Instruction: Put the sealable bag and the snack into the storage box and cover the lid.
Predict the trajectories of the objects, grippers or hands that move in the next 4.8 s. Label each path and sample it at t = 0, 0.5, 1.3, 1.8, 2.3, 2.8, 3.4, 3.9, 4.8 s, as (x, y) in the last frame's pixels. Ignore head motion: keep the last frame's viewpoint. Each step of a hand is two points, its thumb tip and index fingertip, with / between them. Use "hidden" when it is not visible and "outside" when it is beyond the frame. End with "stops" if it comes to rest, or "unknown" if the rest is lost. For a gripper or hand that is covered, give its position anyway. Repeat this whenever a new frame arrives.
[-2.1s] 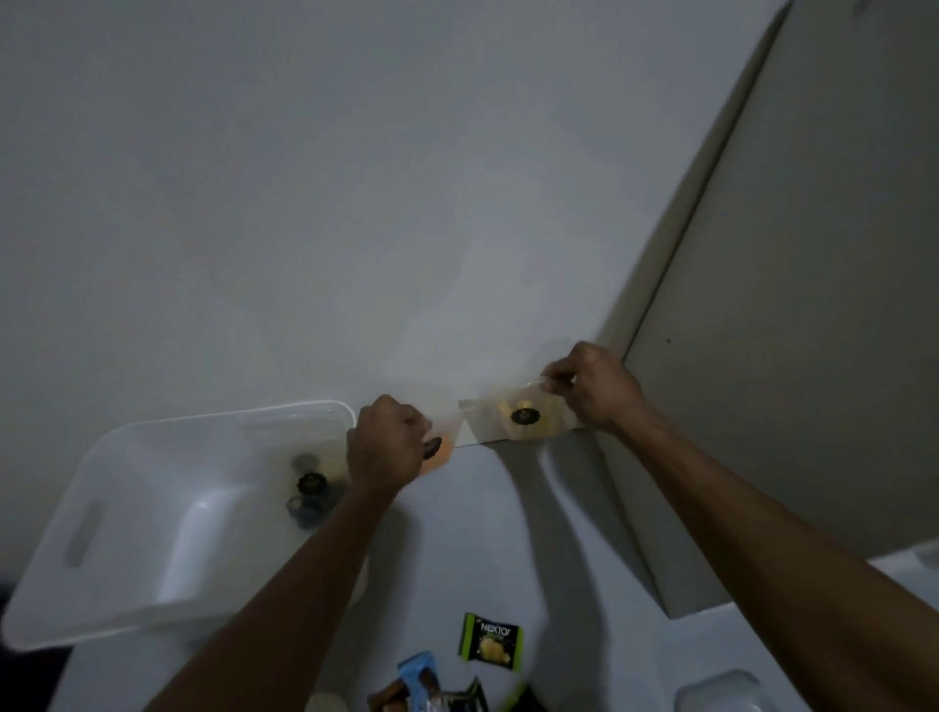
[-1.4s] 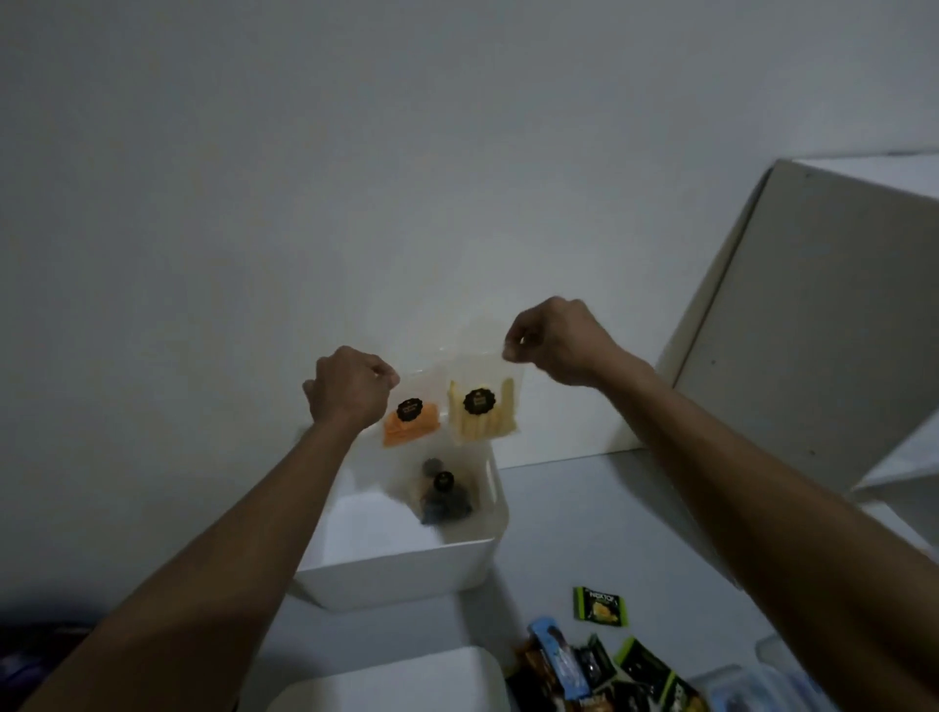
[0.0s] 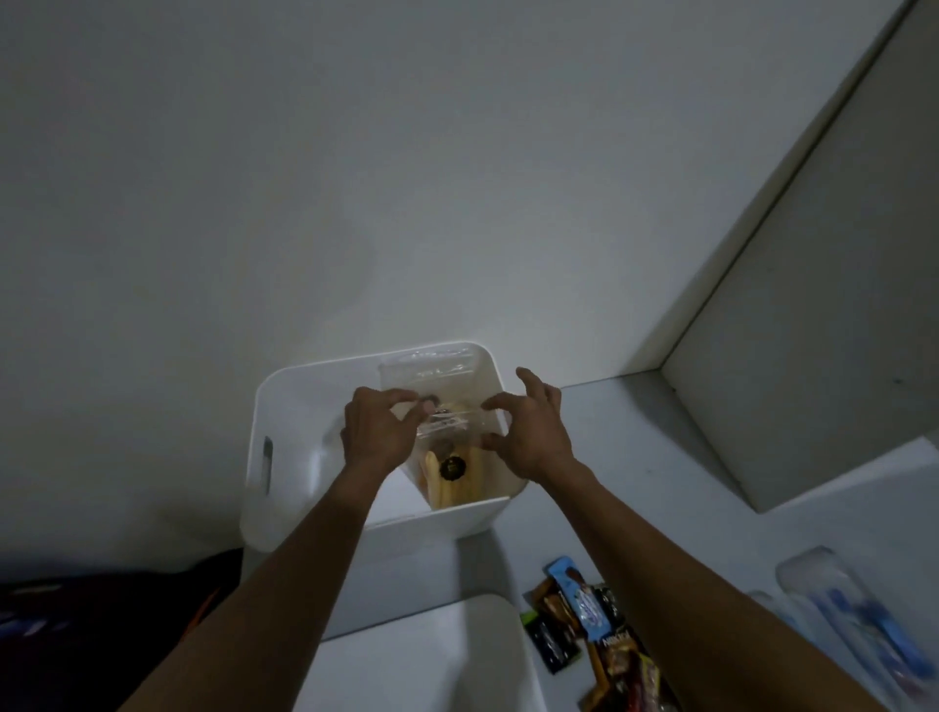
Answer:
clear container of blue and red snack bars: (854, 611) (854, 611) (854, 611) (861, 632) (917, 639) (875, 693) (829, 687) (848, 701) outside
clear container of blue snack packets: (800, 631) (800, 631) (800, 631) (800, 631) (800, 631) hidden hidden hidden outside
left hand: (432, 402)/(418, 394) (560, 418)/(537, 410) outside/(928, 657) (937, 659)/(865, 598) outside outside/(901, 700) outside/(820, 674) outside/(867, 689) outside
right hand: (474, 436)/(484, 403) (688, 470)/(695, 439) outside outside/(936, 608) outside outside (927, 708)/(896, 641) outside/(904, 648) outside

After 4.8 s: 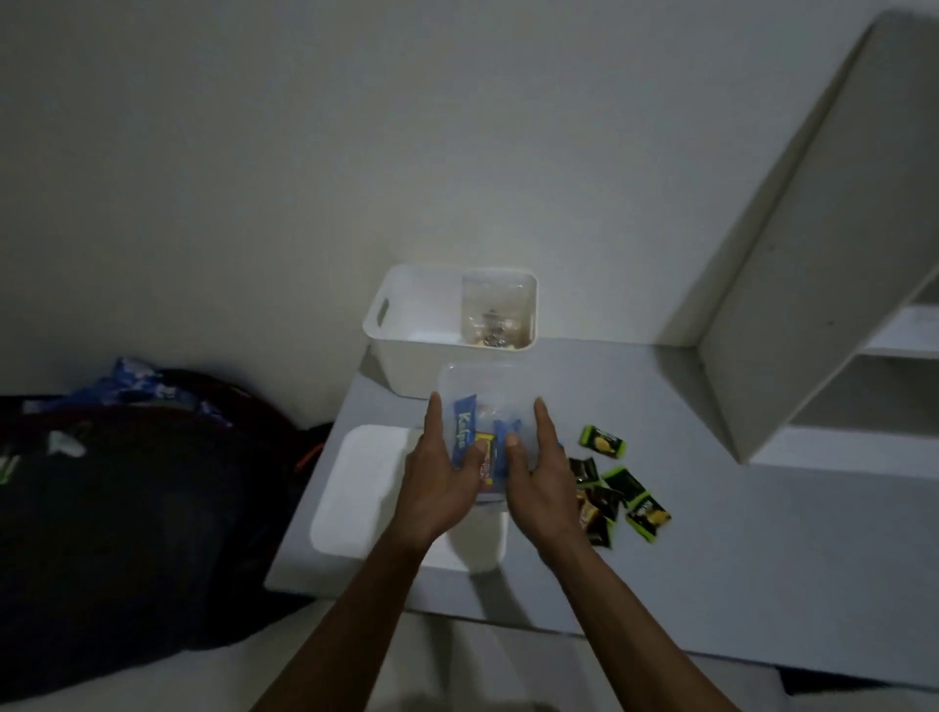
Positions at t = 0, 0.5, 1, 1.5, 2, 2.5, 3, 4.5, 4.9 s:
clear container of blue and red snack bars: (486, 427) (412, 273) (421, 289) (425, 321) (427, 329) stops
clear container of blue snack packets: (489, 496) (426, 336) (427, 342) (428, 374) (428, 381) hidden hidden hidden hidden
handful of red, brown and blue snack packets: (591, 514) (591, 514) (591, 514) (591, 514) (591, 514) (591, 514) (591, 514) (571, 507) (585, 510)
left hand: (482, 435)/(439, 384) (404, 277)/(370, 233) (418, 295)/(397, 267) (414, 326)/(402, 300) (427, 326)/(415, 304) (422, 291)/(411, 270) (511, 470)/(497, 436) (601, 510)/(586, 492) (606, 514)/(596, 492)
right hand: (512, 431)/(541, 396) (432, 260)/(464, 241) (434, 279)/(452, 269) (431, 318)/(453, 309) (417, 329)/(444, 326) (458, 304)/(479, 290) (609, 478)/(639, 469) (636, 491)/(642, 491) (637, 493)/(645, 477)

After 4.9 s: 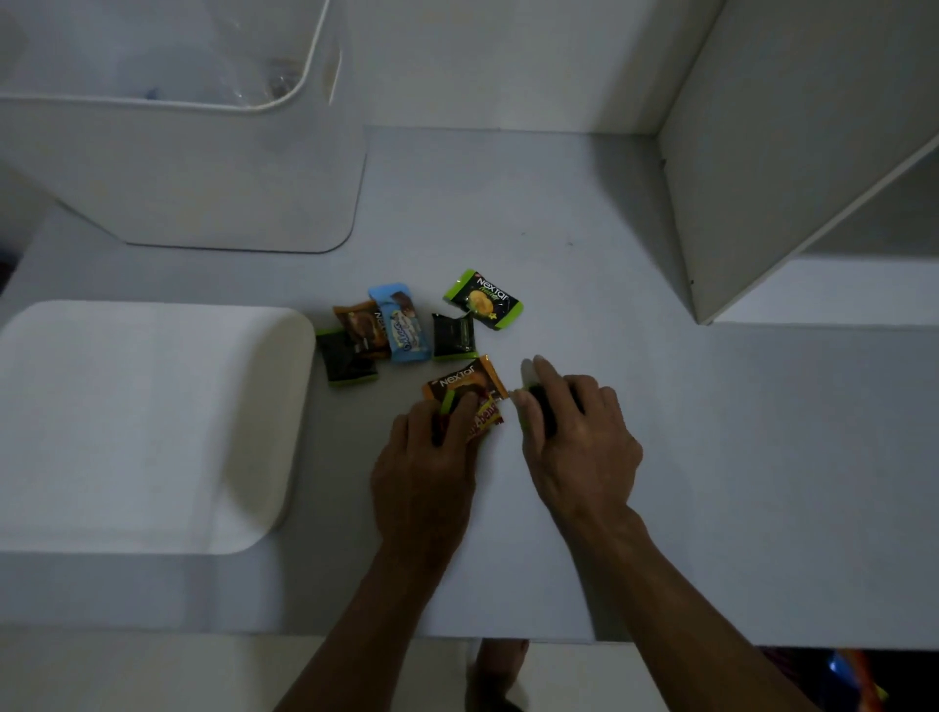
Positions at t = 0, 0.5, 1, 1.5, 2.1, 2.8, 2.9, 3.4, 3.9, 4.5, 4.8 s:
handful of red, brown and blue snack packets: (455, 417) (429, 411) (256, 193) outside (176, 68) (220, 159) (220, 159) (220, 159) hidden hidden hidden
handful of black and green snack packets: (541, 407) (535, 411) (448, 172) outside hidden hidden hidden hidden hidden hidden hidden
handful of light blue, brown and black snack packets: (379, 332) (379, 332) (379, 332) (379, 332) (379, 332) (379, 332) (379, 332) (418, 309) (425, 278) (398, 276) (285, 143)
handful of green, black and brown Nextar packets: (481, 302) (481, 302) (481, 302) (481, 302) (481, 302) (481, 302) (481, 302) (480, 277) (490, 277) (502, 290) (463, 168)
left hand: (473, 431)/(461, 395) (448, 410)/(428, 378) (214, 116)/(154, 69) outside outside (337, 254)/(331, 240) (370, 291)/(355, 268) (415, 303)/(402, 283) (446, 300)/(429, 269) (426, 270)/(407, 248) (331, 124)/(288, 79)
right hand: (527, 393)/(546, 364) (514, 390)/(540, 354) (388, 70)/(451, 3) outside outside (460, 295)/(509, 259) (441, 334)/(488, 287) (451, 299)/(471, 280) (479, 272)/(504, 247) (483, 276)/(521, 241) (430, 139)/(500, 94)

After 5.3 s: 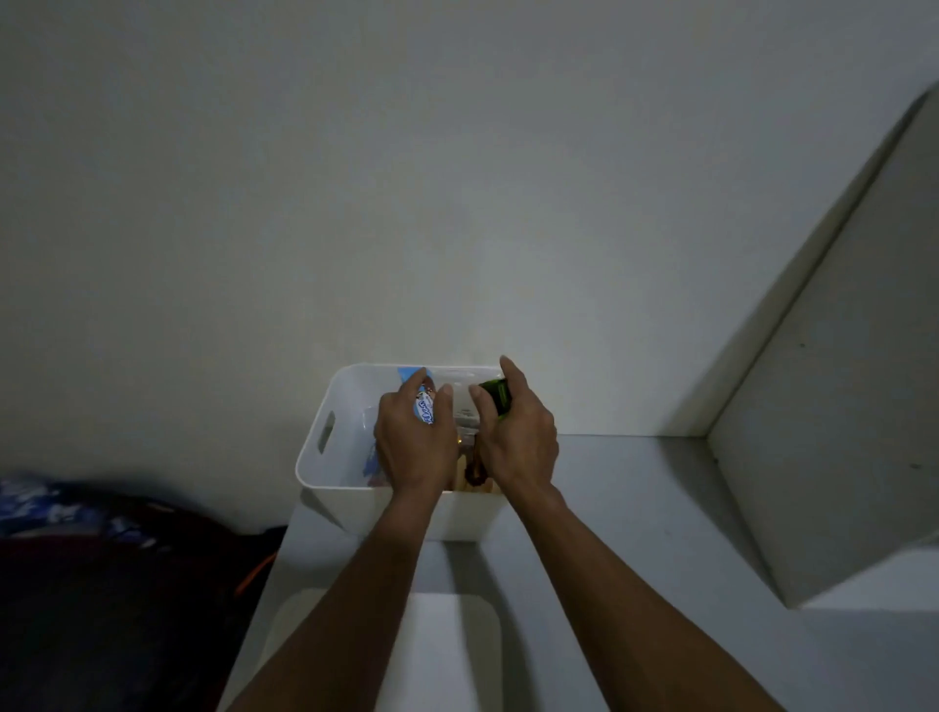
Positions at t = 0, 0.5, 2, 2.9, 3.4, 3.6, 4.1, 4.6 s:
handful of green, black and brown Nextar packets: (494, 398) (463, 457) (465, 488) hidden hidden hidden hidden hidden
white storage box lid: (411, 656) (411, 656) outside (379, 559) (416, 431) stops
left hand: (443, 384)/(419, 368) (436, 400)/(450, 434) outside/(245, 699) (297, 629)/(235, 539) (375, 454)/(316, 419) (381, 447)/(321, 416) (381, 441)/(324, 413) (394, 436)/(342, 411)
right hand: (483, 385)/(507, 357) (489, 403)/(490, 405) outside (453, 626)/(547, 585) (468, 444)/(529, 424) (467, 438)/(522, 421) (474, 436)/(524, 421) (479, 442)/(528, 417)

